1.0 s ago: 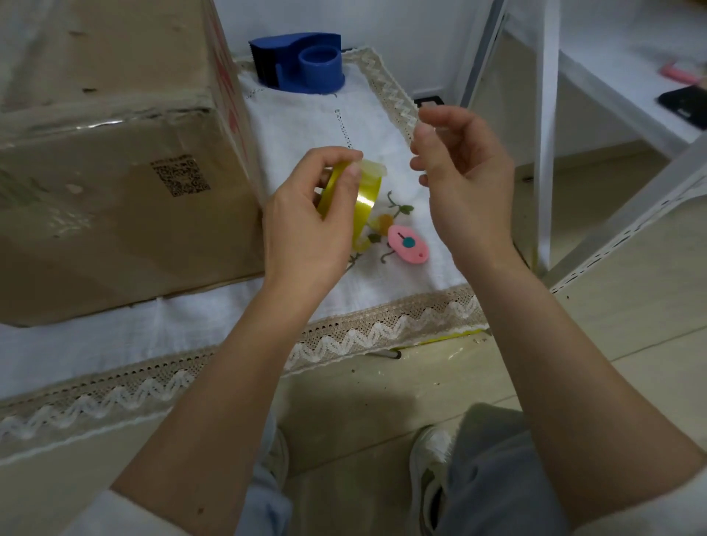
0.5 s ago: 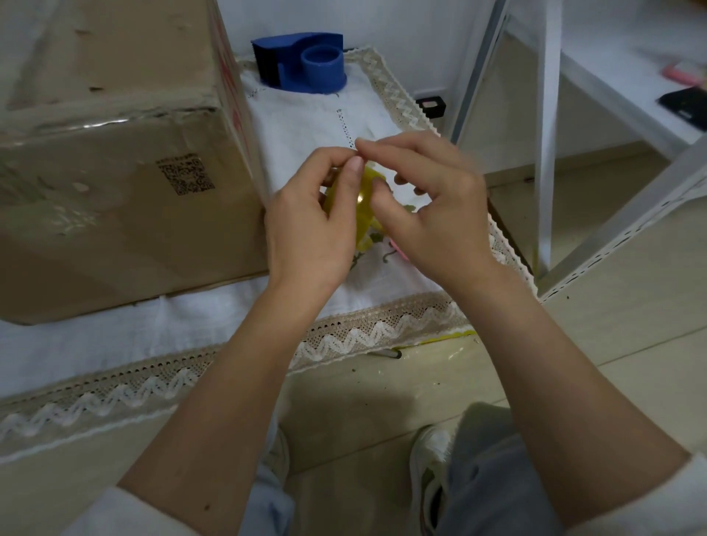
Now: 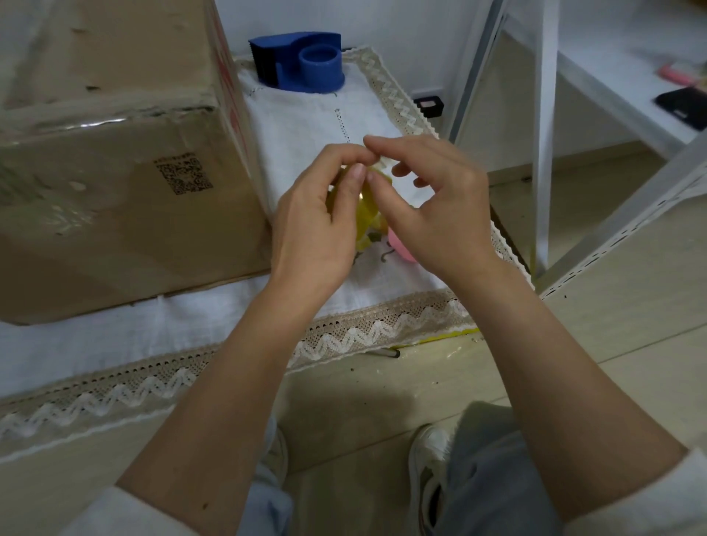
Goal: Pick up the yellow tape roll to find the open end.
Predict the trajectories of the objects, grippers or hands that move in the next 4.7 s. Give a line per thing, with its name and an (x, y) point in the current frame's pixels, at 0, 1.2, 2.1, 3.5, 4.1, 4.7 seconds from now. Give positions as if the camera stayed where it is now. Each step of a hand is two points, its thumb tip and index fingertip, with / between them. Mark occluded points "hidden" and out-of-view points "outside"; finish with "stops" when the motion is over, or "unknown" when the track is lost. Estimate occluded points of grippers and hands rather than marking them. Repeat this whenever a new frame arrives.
yellow tape roll: (359, 202) (363, 200) (364, 201) (361, 196) (371, 192) (368, 165)
left hand: (355, 164)/(373, 160) (367, 164)/(372, 155) (366, 173)/(374, 160) (355, 160)/(366, 160) (376, 181)/(359, 146) (365, 187)/(353, 147)
right hand: (373, 169)/(372, 137) (384, 158)/(388, 133) (411, 128)/(405, 130) (382, 169)/(376, 146) (402, 156)/(393, 153) (394, 150)/(422, 136)

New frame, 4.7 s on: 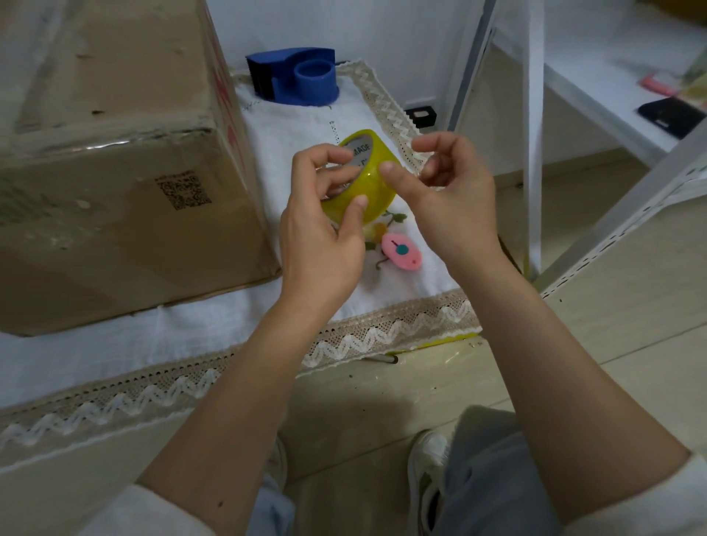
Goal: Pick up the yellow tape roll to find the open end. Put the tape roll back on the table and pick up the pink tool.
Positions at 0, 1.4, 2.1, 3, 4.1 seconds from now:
yellow tape roll: (360, 178) (294, 132) (288, 139) stops
pink oval mini cutter: (401, 251) (401, 251) (401, 251) (375, 159) (339, 139)
left hand: (359, 199)/(346, 161) (363, 247)/(350, 213) (362, 250)/(351, 216) (378, 242)/(353, 195) (357, 223)/(338, 182)
right hand: (386, 163)/(412, 149) (304, 151)/(289, 127) (320, 172)/(327, 150) (353, 170)/(373, 156) (333, 131)/(352, 117)

